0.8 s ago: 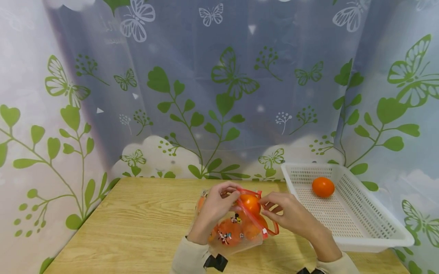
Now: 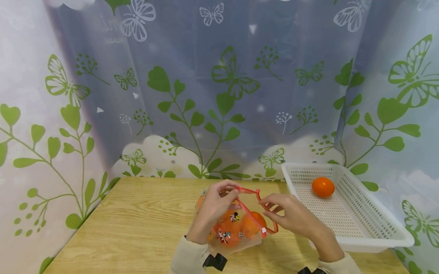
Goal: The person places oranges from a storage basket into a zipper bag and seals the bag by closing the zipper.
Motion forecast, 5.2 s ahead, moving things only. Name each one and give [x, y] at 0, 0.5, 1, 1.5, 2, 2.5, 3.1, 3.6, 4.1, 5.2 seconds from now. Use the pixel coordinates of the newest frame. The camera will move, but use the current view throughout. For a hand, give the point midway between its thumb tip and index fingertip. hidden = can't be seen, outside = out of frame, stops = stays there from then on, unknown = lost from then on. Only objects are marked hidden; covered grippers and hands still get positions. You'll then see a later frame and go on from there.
right hand: [260, 207] [267, 205] [277, 201] [286, 196] [292, 191] [297, 189] [310, 185] [314, 186] unknown

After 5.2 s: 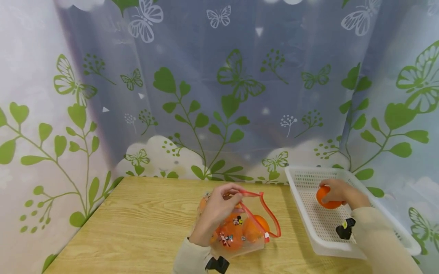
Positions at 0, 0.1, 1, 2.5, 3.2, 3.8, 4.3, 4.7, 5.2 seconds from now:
orange: [329, 196] [329, 196] [315, 195] [301, 203] [297, 202] [292, 203] [290, 205] [286, 205] [280, 207]
right hand: [317, 191] [317, 190] [304, 190] [290, 197] [287, 198] [281, 199] [279, 199] [276, 200] [271, 202]

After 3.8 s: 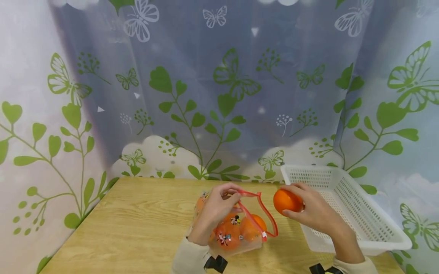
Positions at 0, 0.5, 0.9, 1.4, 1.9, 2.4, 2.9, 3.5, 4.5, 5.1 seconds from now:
orange: [287, 201] [285, 202] [282, 203] [276, 204] [272, 205] [267, 208] [264, 208] [261, 207] [248, 209] hidden
right hand: [277, 197] [275, 198] [272, 199] [267, 200] [263, 201] [259, 204] [257, 203] [257, 202] [254, 203] [258, 202]

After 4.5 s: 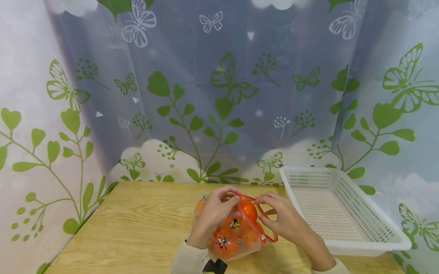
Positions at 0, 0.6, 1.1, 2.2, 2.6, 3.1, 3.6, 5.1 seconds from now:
clear zipper bag with red seal: [234, 227] [234, 228] [238, 231] [244, 229] [247, 225] [244, 221] [243, 213] [234, 212]
left hand: [242, 193] [239, 191] [240, 190] [231, 192] [234, 237] [209, 234] [206, 203] [195, 185]
right hand: [253, 206] [257, 204] [258, 204] [266, 191] [266, 183] [270, 181] [275, 177] [241, 168]

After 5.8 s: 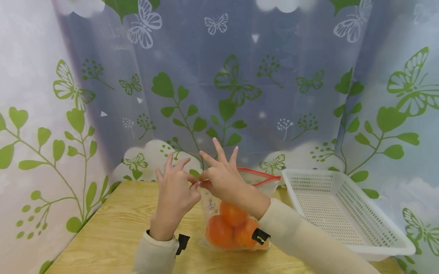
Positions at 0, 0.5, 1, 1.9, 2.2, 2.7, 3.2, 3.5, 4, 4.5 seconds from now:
right hand: [201, 182] [203, 184] [206, 185] [208, 186] [205, 184] [206, 186] [210, 185] [216, 185] [219, 185] [225, 185]

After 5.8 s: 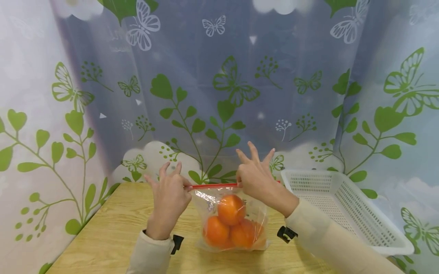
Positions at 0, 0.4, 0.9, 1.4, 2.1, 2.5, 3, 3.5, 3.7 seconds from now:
left hand: [190, 189] [188, 189] [189, 189] [189, 188] [188, 188] [188, 187] [187, 189] [189, 186] [187, 179]
right hand: [239, 185] [244, 185] [250, 185] [253, 183] [258, 183] [262, 182] [267, 182] stops

